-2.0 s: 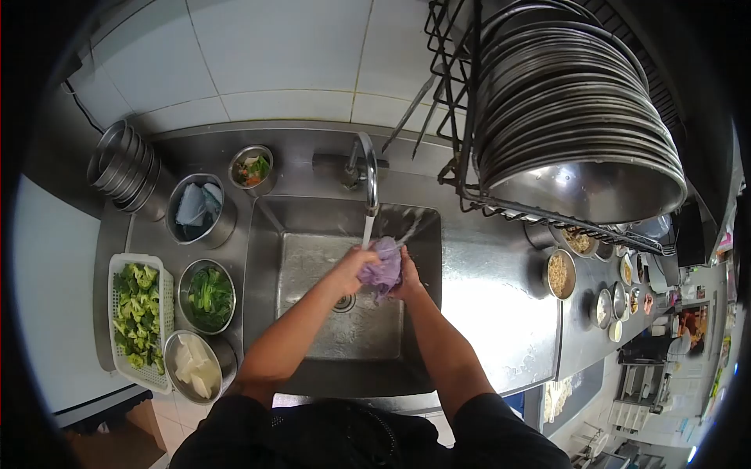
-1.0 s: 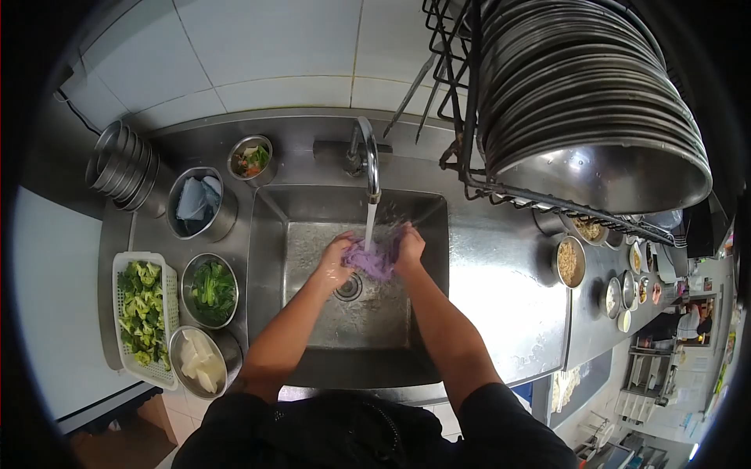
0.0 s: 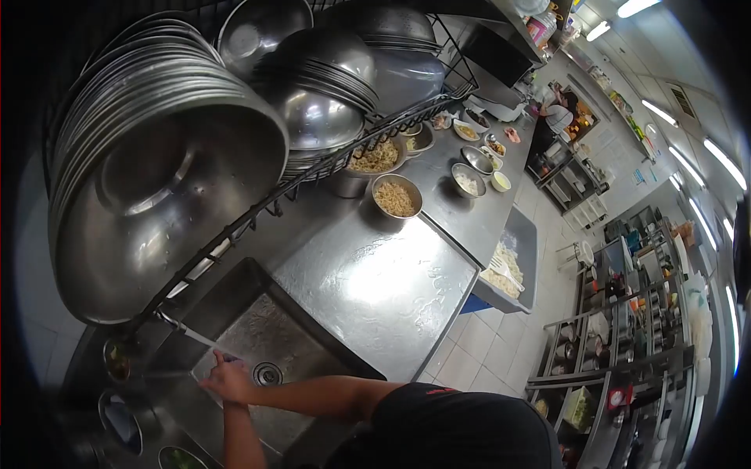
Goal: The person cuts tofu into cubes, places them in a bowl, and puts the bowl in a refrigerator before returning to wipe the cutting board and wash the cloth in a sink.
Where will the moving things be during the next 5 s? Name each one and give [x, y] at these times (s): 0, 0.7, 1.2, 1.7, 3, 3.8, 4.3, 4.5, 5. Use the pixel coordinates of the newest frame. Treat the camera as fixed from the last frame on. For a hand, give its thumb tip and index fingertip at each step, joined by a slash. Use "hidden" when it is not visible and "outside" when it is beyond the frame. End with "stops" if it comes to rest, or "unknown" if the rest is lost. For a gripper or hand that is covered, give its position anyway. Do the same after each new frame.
purple cloth: [231, 365] [228, 365] [226, 362] hidden [250, 359] [226, 330] [238, 340] [244, 345] [230, 340]
left hand: [212, 359]/[225, 350] [210, 354]/[226, 351] [209, 356]/[222, 349] [224, 340]/[229, 334] [252, 353]/[240, 342] [234, 338]/[225, 337] [227, 347]/[228, 349] [228, 343]/[224, 338] [218, 345]/[221, 343]
right hand: [209, 379]/[216, 371] [219, 340]/[221, 344] [232, 323]/[230, 328] [216, 352]/[223, 350] [219, 341]/[211, 333] [223, 328]/[215, 307] [240, 324]/[227, 312] [235, 333]/[229, 328] [234, 327]/[226, 316]

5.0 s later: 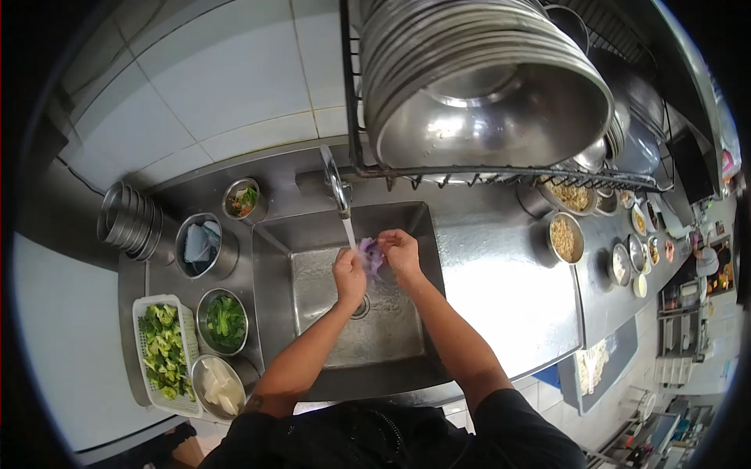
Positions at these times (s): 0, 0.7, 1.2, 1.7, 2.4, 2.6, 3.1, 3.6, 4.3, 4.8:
purple cloth: [370, 256] [343, 256] [375, 290] [365, 251] [359, 273] [366, 262] [364, 268] stops
left hand: [356, 251]/[360, 252] [300, 224]/[306, 224] [377, 246]/[394, 252] [345, 237]/[360, 234] [370, 246]/[379, 250] [346, 241]/[363, 245] [357, 243]/[370, 244] [337, 257]/[355, 261] [358, 255]/[372, 255] [345, 244]/[362, 247]
right hand: [381, 248]/[380, 235] [378, 239]/[372, 239] [376, 227]/[377, 236] [393, 248]/[373, 251] [349, 259]/[352, 265] [374, 234]/[368, 243] [360, 242]/[360, 245] [355, 264]/[365, 261] [331, 269]/[338, 263] [370, 233]/[380, 237]

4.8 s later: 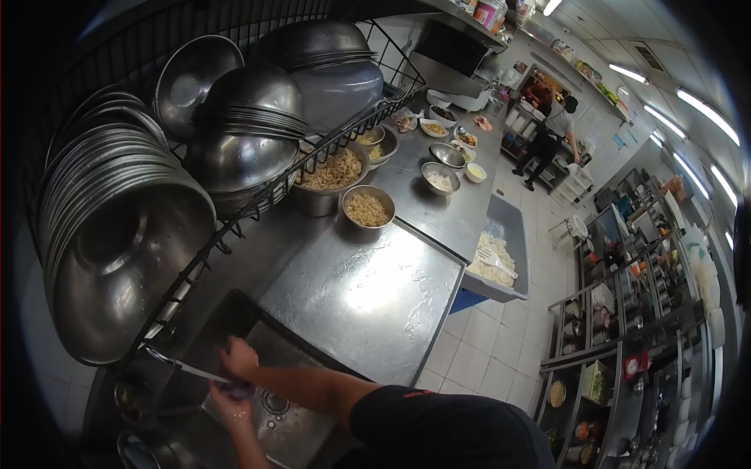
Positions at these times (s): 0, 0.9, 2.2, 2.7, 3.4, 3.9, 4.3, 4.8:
purple cloth: [238, 386] [246, 397] [244, 363] [234, 389] [243, 394] [283, 391] [287, 430] [256, 431]
left hand: [208, 377]/[221, 368] [218, 383]/[238, 373] [236, 368]/[226, 362] [231, 383]/[215, 374] [173, 330]/[183, 334] [259, 409]/[248, 385] [281, 435]/[270, 416] [275, 448]/[253, 432]
right hand: [215, 354]/[224, 349] [210, 372]/[217, 367] [256, 373]/[241, 358] [213, 376]/[207, 373] [232, 387]/[233, 390] [287, 395]/[280, 398] [298, 443]/[295, 439] [267, 432]/[267, 425]

